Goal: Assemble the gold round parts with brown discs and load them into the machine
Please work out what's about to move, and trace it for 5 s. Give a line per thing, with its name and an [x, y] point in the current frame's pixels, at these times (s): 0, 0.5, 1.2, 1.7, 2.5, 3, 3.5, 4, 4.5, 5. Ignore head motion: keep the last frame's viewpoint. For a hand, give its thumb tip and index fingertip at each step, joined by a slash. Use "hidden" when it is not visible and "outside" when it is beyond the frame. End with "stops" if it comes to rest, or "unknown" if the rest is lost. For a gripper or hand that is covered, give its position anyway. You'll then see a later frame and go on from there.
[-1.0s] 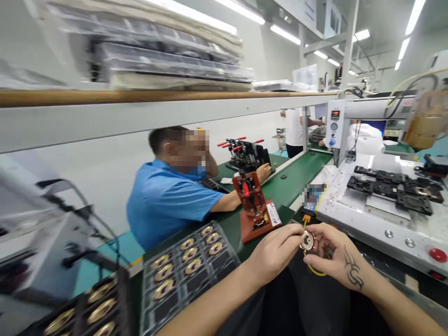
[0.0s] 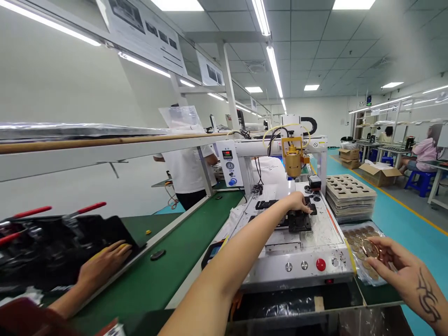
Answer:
gold round part: [371, 249] [336, 212] [303, 209] [299, 202] stops
gold round part: [307, 205] [306, 202] [257, 221] [289, 323] outside outside outside [290, 318] [297, 317] [292, 327]
brown disc: hidden hidden hidden hidden hidden hidden hidden hidden [332, 310] [314, 305]
left hand: [312, 215]/[305, 210] [310, 211]/[305, 208] [260, 231]/[263, 220] outside/[293, 313] outside/[308, 327] outside/[317, 323] outside [294, 334]/[298, 312] [299, 329]/[300, 312] outside/[296, 316]
right hand: [367, 256]/[367, 241] [330, 217]/[331, 211] [303, 212]/[304, 212] [332, 225]/[332, 228] [314, 307]/[306, 304] [321, 329]/[312, 315] outside [316, 325]/[309, 322] [331, 305]/[333, 304] [311, 304]/[316, 302]

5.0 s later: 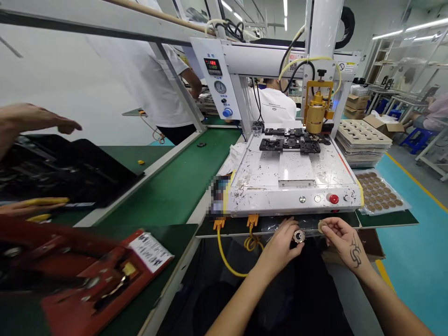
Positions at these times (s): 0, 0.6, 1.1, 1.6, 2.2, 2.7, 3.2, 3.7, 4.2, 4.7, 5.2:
gold round part: [299, 237] [283, 256] [282, 265] [284, 267] [284, 268] [284, 269] [277, 266] [271, 263] [266, 272] [252, 276] [221, 267]
brown disc: [322, 226] [298, 248] [294, 260] [282, 270] [282, 270] [282, 272] [274, 269] [266, 267] [261, 275] [241, 287] [183, 306]
left hand: [299, 244]/[303, 231] [288, 260]/[286, 243] [276, 265]/[285, 247] [279, 271]/[287, 250] [281, 272]/[288, 251] [280, 272]/[288, 251] [280, 275]/[278, 243] [273, 271]/[276, 258] [269, 276]/[273, 266] [254, 280]/[260, 271] outside
right hand: [322, 226]/[322, 224] [302, 240]/[307, 249] [298, 252]/[305, 263] [288, 261]/[296, 269] [288, 261]/[296, 270] [288, 261]/[295, 271] [286, 267]/[277, 265] [273, 265]/[274, 264] [267, 270]/[275, 274] [262, 286]/[244, 272] [227, 276]/[222, 255]

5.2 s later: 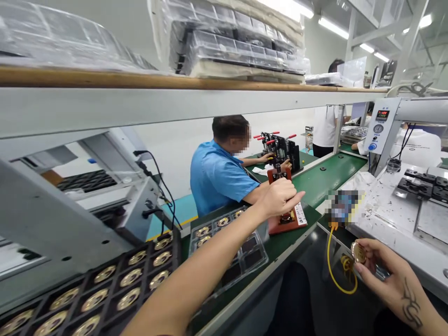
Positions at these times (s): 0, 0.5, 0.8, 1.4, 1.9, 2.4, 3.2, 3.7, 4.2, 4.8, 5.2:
gold round part: [358, 252] [323, 225] [301, 213] [287, 215] stops
gold round part: [286, 218] [286, 218] [284, 215] [255, 217] [242, 221] [244, 231] [259, 260] [151, 308] [154, 304] [159, 297] hidden
gold round part: [247, 232] [247, 232] [247, 232] [247, 232] [247, 232] [247, 232] [247, 232] [247, 232] [247, 232] [271, 222] [367, 248]
brown disc: [358, 252] [318, 225] [296, 212] [284, 213] [276, 213] [276, 213] hidden hidden hidden hidden hidden
red-handled toggle press lever: [286, 190] [272, 154] [272, 154] [272, 154] [277, 156] [274, 183] [283, 184] stops
left hand: [304, 191]/[286, 204] [269, 180]/[269, 185] [288, 221]/[288, 217] [258, 222]/[259, 217] [246, 230]/[246, 220] [247, 242]/[253, 232] [271, 263]/[268, 258] [156, 309]/[162, 313] [232, 240]/[232, 243] [269, 222]/[269, 225] [360, 244]/[367, 251]
right hand: [358, 263]/[357, 245] [319, 229]/[318, 221] [300, 219]/[299, 213] [285, 220]/[282, 215] [283, 150]/[280, 161] [284, 193]/[274, 190] [277, 259]/[275, 259] [307, 272]/[306, 264] [317, 274]/[314, 271] [345, 263]/[336, 266] [364, 260]/[362, 242]

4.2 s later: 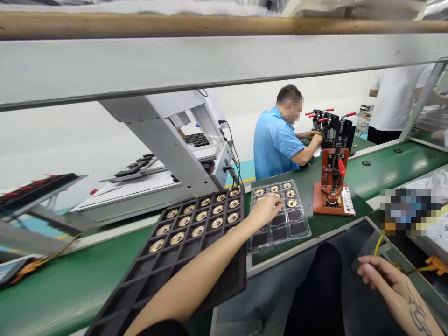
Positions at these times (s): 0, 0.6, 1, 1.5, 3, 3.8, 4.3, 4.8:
gold round part: [292, 203] [323, 201] outside hidden hidden hidden hidden hidden
left hand: [282, 205]/[281, 207] [320, 200]/[319, 203] outside outside outside outside outside outside
right hand: [366, 268]/[359, 262] [409, 273]/[391, 270] outside unknown

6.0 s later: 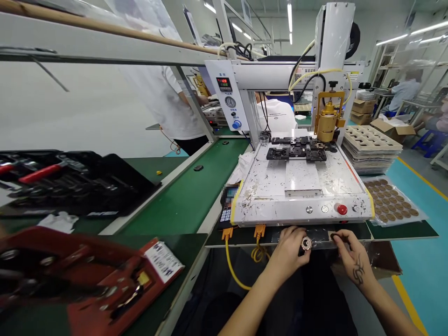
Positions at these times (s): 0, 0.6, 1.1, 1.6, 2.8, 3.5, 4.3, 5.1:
gold round part: [306, 244] [292, 256] [283, 272] [284, 275] [281, 267] [259, 290] [138, 311] [128, 289]
gold round part: [131, 299] [131, 299] [131, 299] [131, 299] [131, 299] [131, 299] [131, 299] [113, 308]
brown disc: [334, 237] [313, 250] [303, 266] [283, 279] [278, 269] [253, 294] outside [75, 325]
left hand: [305, 250]/[310, 239] [302, 266]/[293, 248] [280, 272]/[287, 256] [279, 276]/[287, 258] [278, 278]/[273, 253] [264, 288]/[269, 287] unknown
right hand: [336, 237]/[334, 236] [314, 246]/[318, 250] [306, 259]/[313, 270] [292, 270]/[298, 282] [286, 271]/[291, 275] [271, 299]/[255, 282] [181, 291]/[169, 279] [148, 285]/[145, 281]

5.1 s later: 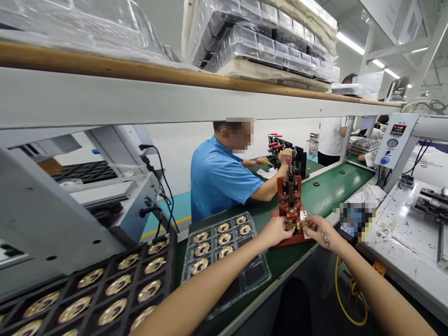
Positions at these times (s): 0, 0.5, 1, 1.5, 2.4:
gold round part: [307, 224] [291, 226] [292, 232] stops
gold round part: [288, 226] [244, 228] [244, 237] [267, 255] outside
brown disc: [288, 226] [242, 227] [241, 239] [262, 264] hidden
brown disc: [307, 224] [290, 226] [290, 230] hidden hidden
red-handled toggle press lever: [290, 159] [290, 159] [293, 175] [297, 196] [297, 196]
left hand: [294, 232]/[293, 229] [247, 230]/[244, 222] [251, 242]/[248, 228] [274, 269]/[271, 246] outside
right hand: [305, 229]/[303, 225] [293, 231]/[291, 225] unknown

